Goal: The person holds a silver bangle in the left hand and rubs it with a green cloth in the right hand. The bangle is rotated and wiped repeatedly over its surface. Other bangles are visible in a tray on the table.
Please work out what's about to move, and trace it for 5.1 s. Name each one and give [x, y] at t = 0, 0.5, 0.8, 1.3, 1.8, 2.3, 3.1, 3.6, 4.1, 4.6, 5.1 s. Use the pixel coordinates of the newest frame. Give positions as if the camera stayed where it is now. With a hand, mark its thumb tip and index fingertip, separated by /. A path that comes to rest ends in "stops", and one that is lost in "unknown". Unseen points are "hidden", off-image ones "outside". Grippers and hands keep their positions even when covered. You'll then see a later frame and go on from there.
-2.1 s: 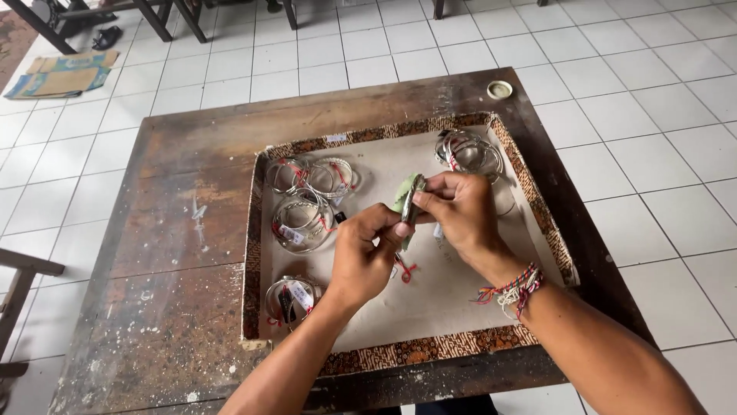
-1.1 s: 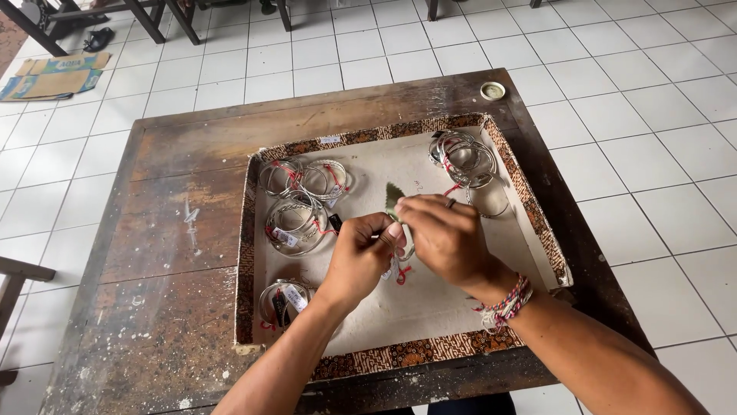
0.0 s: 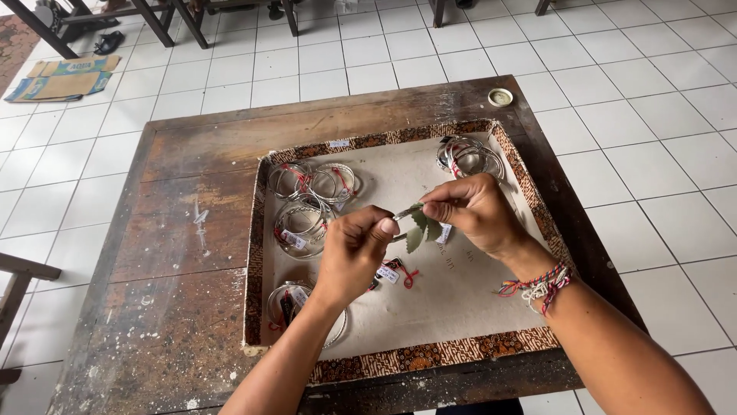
green polishing cloth: [420, 228] [423, 236] [431, 232] [417, 249] [421, 248] [415, 232] [414, 227] [418, 235] [424, 241] [423, 246] [419, 246]
left hand: [391, 220]/[398, 233] [389, 216]/[395, 227] [387, 218]/[395, 235] [404, 232]/[404, 241] [403, 235]/[404, 245] [384, 218]/[392, 234] [399, 224]/[404, 236] [387, 218]/[396, 233] [383, 219]/[391, 236] [396, 225]/[400, 241] [401, 228]/[400, 240]
right hand: [421, 205]/[419, 212] [419, 213]/[420, 221] [427, 208]/[426, 215] [409, 222]/[409, 237] [414, 225]/[417, 238] [418, 207]/[409, 226] [416, 211]/[415, 217] [421, 216]/[410, 230] [418, 217]/[423, 239] [409, 228]/[423, 249] [406, 229]/[416, 244]

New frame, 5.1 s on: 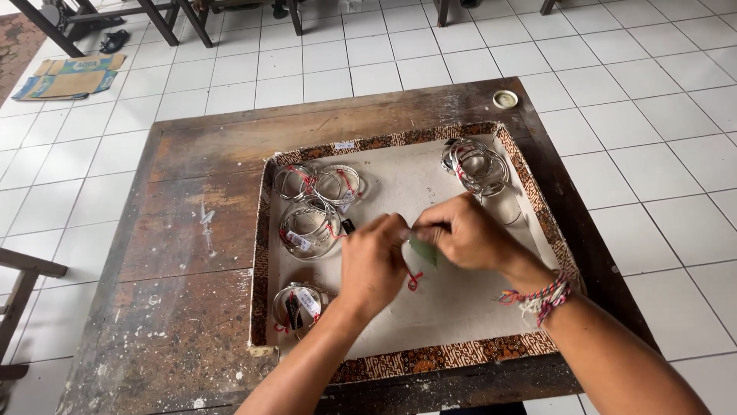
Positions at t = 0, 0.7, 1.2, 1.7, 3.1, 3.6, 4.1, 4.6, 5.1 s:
silver bangle: [410, 235] [408, 236] [408, 242] [404, 224] [404, 208] [404, 217] [407, 223] [401, 231] [419, 222]
green polishing cloth: [424, 249] [424, 246] [421, 251] [412, 224] [429, 195] [418, 200] [414, 216] [403, 227] [417, 215]
left hand: [405, 231]/[404, 243] [397, 225]/[395, 244] [402, 231]/[398, 247] [382, 211]/[393, 236] [385, 212]/[399, 231] [388, 210]/[400, 230] [408, 220]/[417, 240] [395, 219]/[408, 240] [419, 232]/[425, 251]
right hand: [411, 232]/[421, 247] [419, 225]/[428, 245] [417, 231]/[429, 254] [416, 214]/[409, 214] [430, 183]/[422, 194] [444, 185]/[408, 177] [421, 212]/[409, 214] [413, 216]/[400, 216] [424, 199]/[412, 198]

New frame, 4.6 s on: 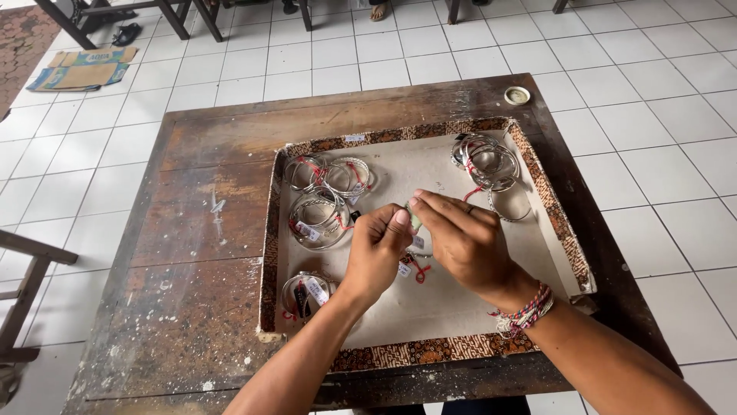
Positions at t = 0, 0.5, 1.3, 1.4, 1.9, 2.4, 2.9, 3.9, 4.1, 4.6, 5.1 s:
silver bangle: [411, 225] [429, 215] [431, 218] [436, 210] [424, 212] [423, 208] [419, 210] [418, 229] [401, 212] [407, 224] [414, 224]
green polishing cloth: [413, 220] [428, 208] [423, 203] [426, 204] [428, 204] [430, 204] [425, 210] [426, 222] [424, 223] [425, 246] [433, 242]
left hand: [405, 212]/[417, 234] [429, 225]/[435, 245] [428, 223]/[430, 241] [430, 225]/[433, 242] [419, 220]/[422, 241] [418, 218]/[423, 238] [415, 219]/[423, 239] [414, 215]/[419, 238] [379, 193]/[391, 215] [394, 207]/[397, 223] [402, 215]/[403, 228]
right hand: [425, 209]/[411, 208] [435, 193]/[423, 192] [437, 202]/[420, 193] [433, 191]/[425, 187] [432, 190]/[416, 183] [435, 193]/[420, 182] [428, 194]/[420, 187] [430, 205]/[413, 203] [432, 198]/[417, 197] [426, 228]/[420, 229] [425, 218]/[425, 229]

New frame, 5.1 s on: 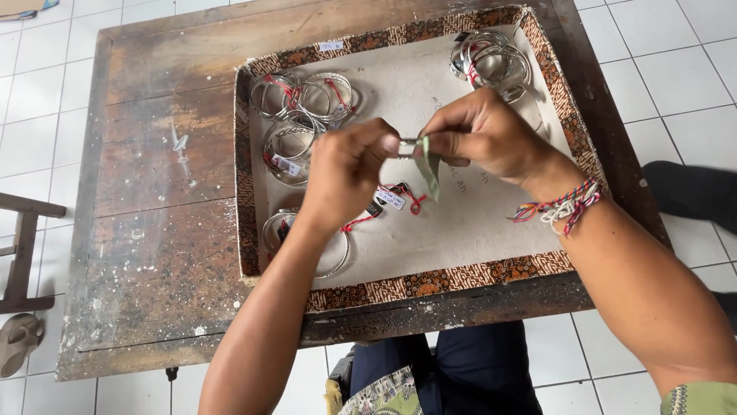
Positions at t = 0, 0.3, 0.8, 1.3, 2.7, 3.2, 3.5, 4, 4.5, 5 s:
silver bangle: [407, 148] [416, 159] [415, 156] [412, 153] [411, 151] [416, 139] [415, 148] [402, 135] [416, 149] [412, 151]
green polishing cloth: [428, 168] [431, 174] [430, 171] [428, 167] [431, 158] [445, 157] [447, 159] [436, 155] [446, 159] [435, 152]
left hand: [391, 137]/[393, 153] [417, 154]/[412, 176] [415, 153]/[413, 167] [409, 149]/[408, 160] [410, 146]/[406, 160] [392, 138]/[402, 150] [403, 143]/[407, 160] [375, 126]/[386, 146] [404, 146]/[409, 167] [402, 137]/[403, 162]
right hand: [419, 139]/[419, 154] [412, 151]/[413, 163] [410, 153]/[413, 167] [414, 148]/[413, 162] [416, 141]/[424, 158] [436, 127]/[438, 146] [433, 133]/[441, 151] [427, 123]/[430, 148] [426, 132]/[445, 159] [420, 131]/[433, 156]

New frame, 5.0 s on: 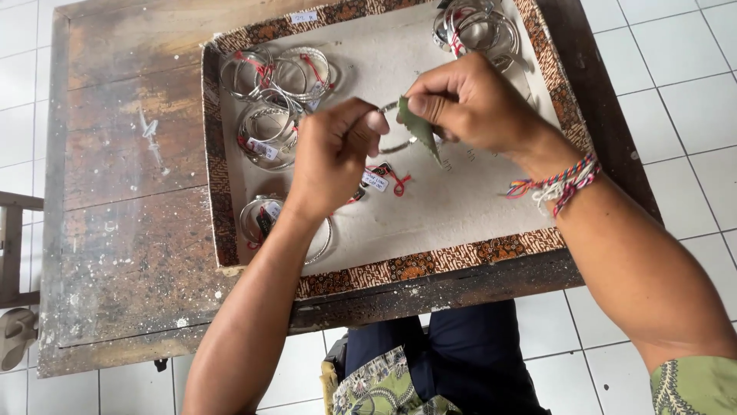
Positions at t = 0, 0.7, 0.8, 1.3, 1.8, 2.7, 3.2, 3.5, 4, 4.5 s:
silver bangle: [393, 127] [396, 138] [391, 137] [388, 128] [387, 120] [388, 128] [382, 117] [392, 122] [396, 134] [382, 119]
green polishing cloth: [418, 127] [418, 152] [416, 145] [424, 145] [416, 128] [419, 135] [413, 123] [419, 126] [424, 144] [413, 130]
left hand: [381, 112]/[384, 139] [396, 135]/[386, 150] [385, 122]/[369, 146] [372, 113]/[370, 134] [372, 105]/[376, 128] [377, 111]/[375, 136] [364, 98]/[371, 125] [380, 114]/[385, 134] [386, 116]/[395, 112] [359, 96]/[371, 123]
right hand: [401, 104]/[417, 132] [394, 129]/[401, 147] [393, 123]/[397, 134] [401, 119]/[406, 136] [405, 103]/[404, 123] [405, 116]/[415, 136] [408, 96]/[404, 119] [408, 105]/[406, 116] [405, 116]/[425, 137] [407, 99]/[412, 127]

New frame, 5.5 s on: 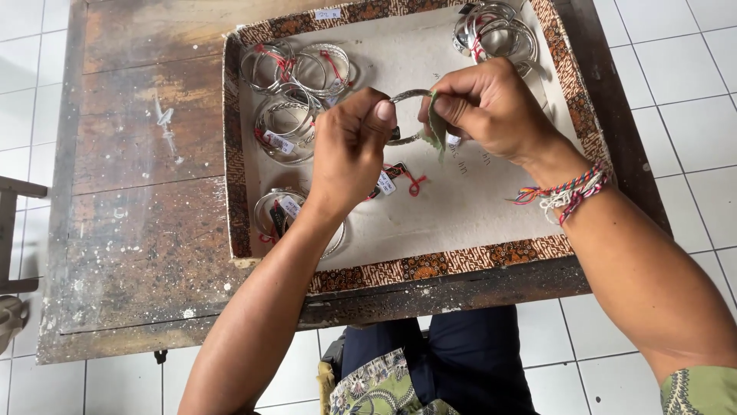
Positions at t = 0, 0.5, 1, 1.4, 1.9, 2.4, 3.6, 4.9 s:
silver bangle: [408, 116] [414, 115] [415, 114] [415, 111] [415, 106] [415, 120] [428, 101] [420, 120]
green polishing cloth: [435, 126] [427, 132] [430, 131] [432, 129] [431, 125] [428, 123] [418, 95] [406, 105]
left hand: [388, 100]/[385, 136] [408, 109]/[412, 144] [414, 113]/[416, 146] [415, 114]/[421, 146] [412, 113]/[419, 144] [408, 109]/[420, 139] [422, 126]/[424, 149] [422, 124]/[420, 154]
right hand: [423, 102]/[421, 123] [410, 101]/[417, 116] [414, 96]/[411, 92] [423, 93]/[416, 90] [423, 87]/[415, 82] [423, 89]/[410, 79] [425, 78]/[426, 78] [429, 98]/[413, 93]

